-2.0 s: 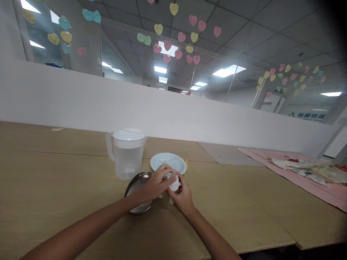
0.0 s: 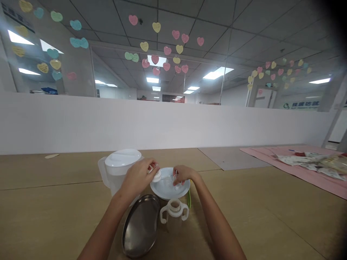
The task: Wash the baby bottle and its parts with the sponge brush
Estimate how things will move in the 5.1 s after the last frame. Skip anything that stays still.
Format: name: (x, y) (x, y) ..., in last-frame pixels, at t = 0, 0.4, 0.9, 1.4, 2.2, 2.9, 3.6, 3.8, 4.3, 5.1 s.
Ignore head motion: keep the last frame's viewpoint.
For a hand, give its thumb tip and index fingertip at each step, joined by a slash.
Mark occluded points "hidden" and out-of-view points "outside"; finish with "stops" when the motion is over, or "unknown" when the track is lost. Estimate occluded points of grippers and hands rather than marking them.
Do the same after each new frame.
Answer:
white screw collar ring: (157, 176) (161, 177) (165, 166) (165, 167) (171, 180) (175, 189) stops
translucent pitcher with white lid: (120, 170) (120, 170) (120, 170) (120, 170) (120, 170) (125, 165) (131, 160) (132, 161) stops
left hand: (158, 166)/(158, 167) (160, 168)/(164, 166) (165, 167)/(165, 162) (161, 163)/(163, 163) (162, 185)/(163, 175) unknown
right hand: (175, 187)/(174, 177) (168, 194)/(165, 185) (160, 173)/(157, 164) (159, 178)/(156, 169) (178, 194)/(176, 187) (173, 172)/(171, 165) (199, 177)/(201, 177) stops

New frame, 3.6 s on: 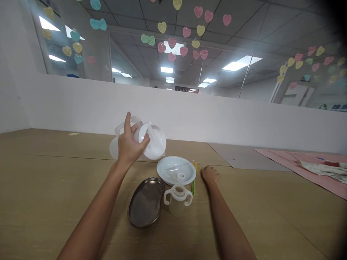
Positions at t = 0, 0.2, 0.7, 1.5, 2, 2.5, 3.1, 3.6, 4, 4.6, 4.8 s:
translucent pitcher with white lid: (140, 141) (141, 141) (143, 141) (143, 141) (144, 142) (144, 142) (143, 142) (144, 149) (158, 157) (152, 153) (153, 153)
left hand: (148, 135)/(128, 112) (149, 136)/(133, 113) (152, 138)/(136, 112) (153, 140)/(141, 115) (155, 141)/(143, 116) (155, 141)/(144, 116) (155, 142)/(145, 116) (136, 126)/(123, 116) (171, 152)/(160, 119) (171, 154)/(165, 121) (171, 153)/(164, 121)

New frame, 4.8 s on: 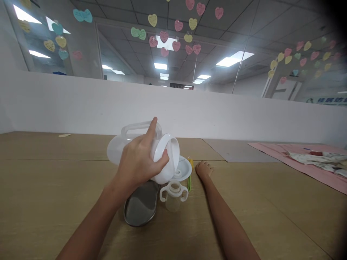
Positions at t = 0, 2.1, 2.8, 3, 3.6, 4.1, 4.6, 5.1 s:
translucent pitcher with white lid: (146, 152) hidden (123, 157) stops
yellow sponge brush with green handle: (191, 170) (191, 170) (191, 170) (190, 165) (204, 150) (179, 144) (180, 143) (174, 143)
straw with white weighted ball: (168, 167) (168, 167) (169, 167) (169, 167) (170, 168) (167, 158) (167, 159) (161, 153)
right hand: (200, 164)/(202, 164) (197, 160)/(197, 166) (189, 164)/(192, 168) (189, 168)/(192, 171) (202, 151)/(197, 157) (188, 145)/(187, 152) (186, 147)/(187, 155) (184, 150)/(181, 155)

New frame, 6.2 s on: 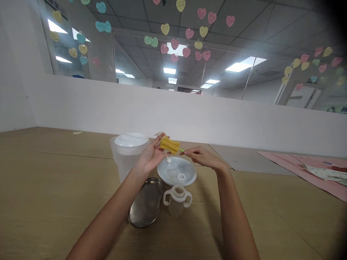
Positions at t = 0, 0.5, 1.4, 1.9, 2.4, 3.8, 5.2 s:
yellow sponge brush with green handle: (173, 147) (178, 146) (179, 157) (188, 140) (188, 141) (179, 151) (180, 152)
straw with white weighted ball: (165, 148) (167, 152) (162, 143) (143, 184) hidden (140, 192) (140, 192)
clear plastic bottle cap: (172, 176) (172, 176) (172, 176) (172, 176) (172, 176) (174, 151) (173, 150)
left hand: (162, 137)/(165, 134) (166, 139)/(170, 137) (161, 136)/(164, 135) (151, 176)/(152, 173) unknown
right hand: (185, 152)/(181, 157) (190, 153)/(188, 160) (193, 160)/(195, 167) (199, 151)/(199, 147) (200, 152)/(199, 147) (199, 159)/(193, 157) (199, 158)/(197, 165)

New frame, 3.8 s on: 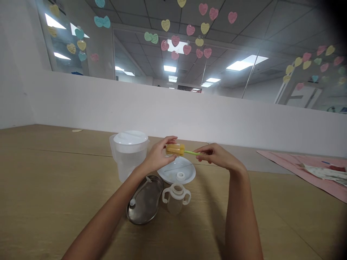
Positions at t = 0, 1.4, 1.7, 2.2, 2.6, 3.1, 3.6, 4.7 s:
yellow sponge brush with green handle: (179, 149) (179, 150) (180, 149) (182, 151) (183, 150) (181, 150) (187, 146) (179, 149)
clear plastic bottle cap: (173, 149) (173, 147) (173, 146) (171, 145) (171, 145) (174, 147) (165, 150) (158, 146)
left hand: (176, 156)/(176, 138) (172, 153)/(175, 140) (173, 151)/(174, 138) (171, 151)/(173, 137) (172, 151)/(174, 138) (175, 155)/(178, 140) (167, 155)/(167, 133) (162, 151)/(166, 131)
right hand: (198, 157)/(193, 155) (199, 156)/(197, 163) (198, 155)/(203, 165) (200, 156)/(205, 166) (201, 156)/(202, 165) (199, 157)/(197, 164) (203, 153)/(206, 163) (197, 156)/(198, 164)

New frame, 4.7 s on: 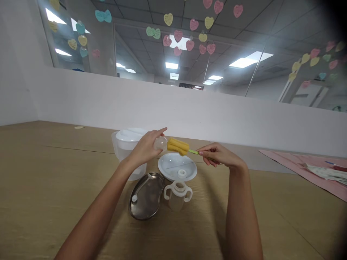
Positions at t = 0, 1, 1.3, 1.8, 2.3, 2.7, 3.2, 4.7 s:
yellow sponge brush with green handle: (181, 147) (183, 144) (183, 144) (187, 142) (185, 145) (184, 146) (182, 146) (179, 143)
clear plastic bottle cap: (160, 144) (158, 183) stops
clear silicone nipple: hidden hidden hidden (167, 149) (169, 145) (170, 144) (172, 145) (170, 142)
left hand: (164, 148)/(169, 129) (162, 172)/(165, 171) (174, 172)/(172, 176) (172, 153)/(169, 149) (173, 147)/(166, 142) (173, 146)/(170, 142) (171, 141)/(170, 134) (169, 140)/(168, 138)
right hand: (199, 154)/(200, 162) (201, 150)/(200, 157) (201, 150)/(199, 156) (205, 149)/(202, 155) (202, 151)/(201, 157) (200, 152)/(200, 158) (199, 152)/(199, 158) (196, 153)/(193, 156)

